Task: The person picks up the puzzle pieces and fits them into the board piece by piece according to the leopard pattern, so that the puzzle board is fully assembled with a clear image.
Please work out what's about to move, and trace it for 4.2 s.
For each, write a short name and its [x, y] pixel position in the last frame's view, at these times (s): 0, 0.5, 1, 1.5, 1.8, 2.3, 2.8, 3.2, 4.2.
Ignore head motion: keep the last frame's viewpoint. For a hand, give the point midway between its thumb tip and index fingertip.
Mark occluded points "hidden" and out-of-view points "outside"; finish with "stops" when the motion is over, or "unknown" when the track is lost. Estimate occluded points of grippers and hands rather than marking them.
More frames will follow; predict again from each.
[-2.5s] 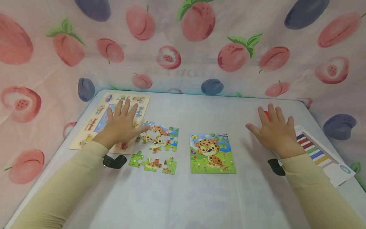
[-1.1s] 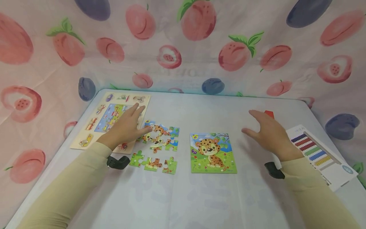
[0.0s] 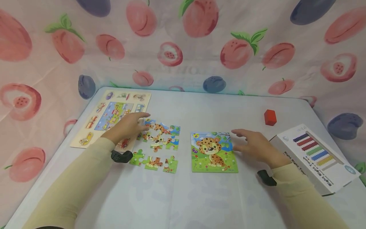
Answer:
blue corner puzzle piece with yellow mark: [150, 124] [150, 124] [150, 124] [150, 122] [150, 122] [150, 122] [150, 121] [149, 119] [168, 129]
left hand: [151, 121] [152, 123] [152, 123] [152, 123] [151, 122] [151, 122] [151, 122] [151, 119] [173, 130]

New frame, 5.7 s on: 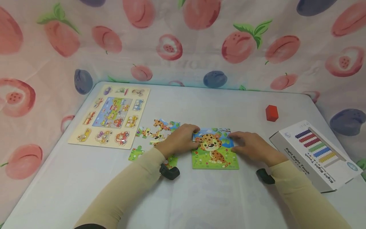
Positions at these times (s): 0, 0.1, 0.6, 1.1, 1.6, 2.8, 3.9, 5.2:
left hand: [200, 136] [201, 136] [202, 136] [202, 136] [201, 136] [198, 135] [169, 124] [160, 123]

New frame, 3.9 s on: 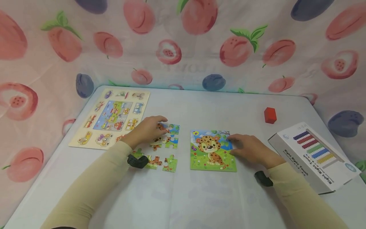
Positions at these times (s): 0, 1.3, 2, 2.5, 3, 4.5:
puzzle piece with leopard forehead: [162, 128] [160, 128] [160, 127] [158, 125] [167, 125] [195, 135]
left hand: [169, 126] [160, 125] [159, 125] [159, 123] [167, 124] [195, 133]

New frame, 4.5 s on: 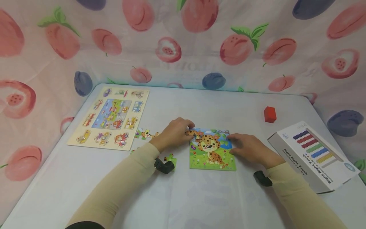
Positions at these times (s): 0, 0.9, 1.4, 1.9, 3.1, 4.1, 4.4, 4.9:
puzzle piece with leopard forehead: [195, 134] [204, 135] [207, 134] stops
left hand: [195, 132] [203, 135] [206, 135] [208, 135] [211, 136] [209, 134] [205, 131] [197, 128]

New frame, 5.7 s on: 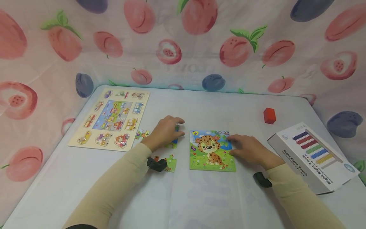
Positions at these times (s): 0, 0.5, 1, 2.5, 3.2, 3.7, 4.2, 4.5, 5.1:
blue corner puzzle piece with green foliage: [177, 128] [174, 128] [174, 128] [192, 128] [204, 132] [208, 134] [214, 135] [218, 136] [222, 136]
left hand: [186, 128] [181, 128] [180, 128] [197, 129] [210, 133] [213, 134] [219, 135] [222, 136] [225, 136]

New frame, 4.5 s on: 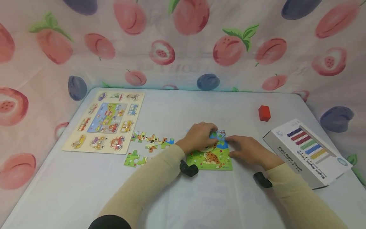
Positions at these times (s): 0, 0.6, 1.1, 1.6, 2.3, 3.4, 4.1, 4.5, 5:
left hand: [218, 135] [221, 135] [215, 135] [216, 135] [217, 135] [217, 135] [216, 136] [215, 135] [199, 130]

